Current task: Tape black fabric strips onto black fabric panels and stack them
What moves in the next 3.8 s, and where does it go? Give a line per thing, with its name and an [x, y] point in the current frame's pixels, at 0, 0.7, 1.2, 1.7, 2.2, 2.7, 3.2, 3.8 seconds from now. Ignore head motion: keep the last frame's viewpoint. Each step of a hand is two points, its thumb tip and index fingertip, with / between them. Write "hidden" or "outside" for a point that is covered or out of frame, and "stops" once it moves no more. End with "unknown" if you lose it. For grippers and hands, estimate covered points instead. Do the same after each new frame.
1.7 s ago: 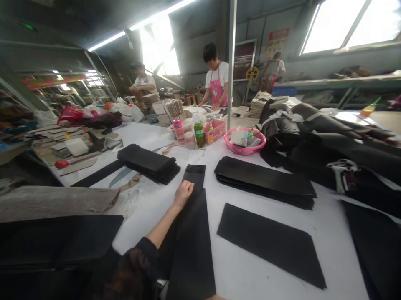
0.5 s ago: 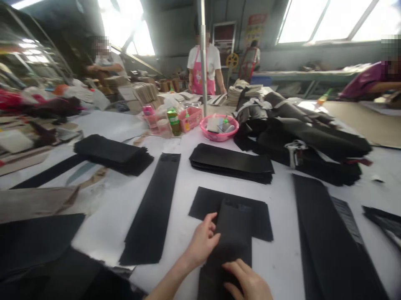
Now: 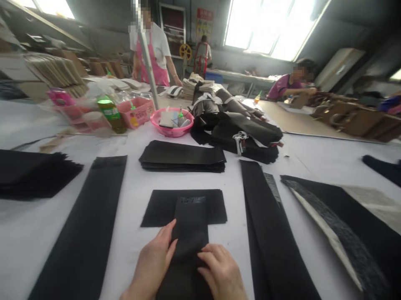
long black fabric strip with wide adhesive end: [187, 246] [192, 257] [192, 258] [193, 258] [191, 217] stops
long black fabric strip with narrow taped edge: [274, 229] [281, 257] [280, 256] [281, 252] [283, 246] [285, 247] [280, 227] [264, 208]
left hand: [174, 238]/[176, 221] [175, 239]/[173, 226] [176, 239]/[173, 225] [175, 240]/[173, 225] [176, 241]/[172, 226] [178, 239]/[174, 223] [250, 231]/[266, 207] [250, 202]/[245, 209]
right hand: [210, 267]/[201, 259] [281, 263]/[276, 243] [279, 259]/[277, 245] [290, 246]/[290, 236] [301, 236]/[292, 236] [305, 238]/[296, 242] [302, 239]/[292, 229] [275, 197]/[273, 192]

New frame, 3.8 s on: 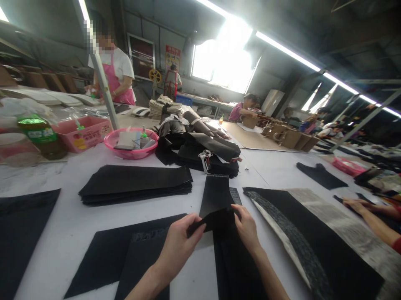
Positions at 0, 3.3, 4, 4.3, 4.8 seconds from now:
long black fabric strip with narrow taped edge: [222, 227] outside outside outside outside
right hand: [235, 211]/[233, 206] [157, 263]/[157, 256] [164, 244]/[168, 251] [165, 239]/[169, 249] [165, 237]/[170, 247]

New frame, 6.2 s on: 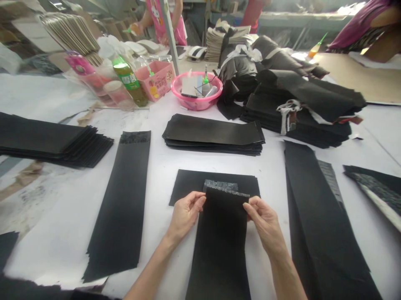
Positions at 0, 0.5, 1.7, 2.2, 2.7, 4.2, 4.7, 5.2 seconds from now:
long black fabric strip with narrow taped edge: [222, 246] [220, 242] [219, 239] [219, 240] [218, 241] [219, 245] [219, 249] [217, 255]
left hand: [204, 199]/[206, 197] [208, 197]/[203, 205] [206, 192]/[202, 202] [207, 192]/[202, 202] [206, 192]/[202, 202] [206, 194]/[202, 201] [211, 198]/[217, 188] [211, 195]/[217, 190]
right hand: [244, 204]/[248, 212] [240, 197]/[241, 206] [237, 194]/[240, 203] [237, 194]/[240, 203] [237, 194]/[240, 203] [237, 194]/[241, 203] [238, 194]/[242, 201] [224, 186]/[224, 183]

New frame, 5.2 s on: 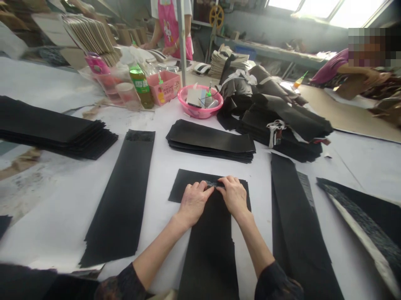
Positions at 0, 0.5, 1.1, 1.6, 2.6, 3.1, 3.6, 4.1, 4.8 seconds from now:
left hand: [208, 193]/[213, 189] [205, 189]/[209, 183] [209, 188]/[212, 185] [210, 188]/[214, 184] [209, 190]/[216, 184] [209, 189]/[216, 184] [206, 189]/[213, 184] [203, 189]/[210, 185] [201, 189]/[208, 185]
right hand: [219, 186]/[219, 183] [219, 185]/[220, 185] [219, 187]/[217, 186] [222, 189]/[216, 186] [226, 190]/[218, 186] [226, 190]/[219, 186] [230, 190]/[221, 187] [232, 190]/[223, 186] [234, 191]/[225, 188]

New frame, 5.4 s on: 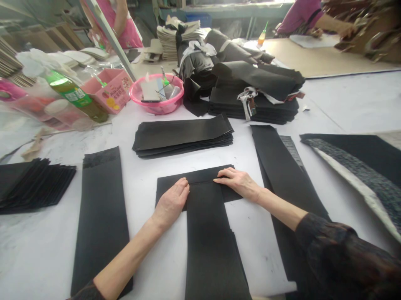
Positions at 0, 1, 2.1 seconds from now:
left hand: [186, 192]/[191, 186] [196, 191]/[203, 182] [188, 195]/[188, 192]
right hand: [224, 181]/[214, 181] [217, 182]/[205, 181] [210, 184]/[210, 183]

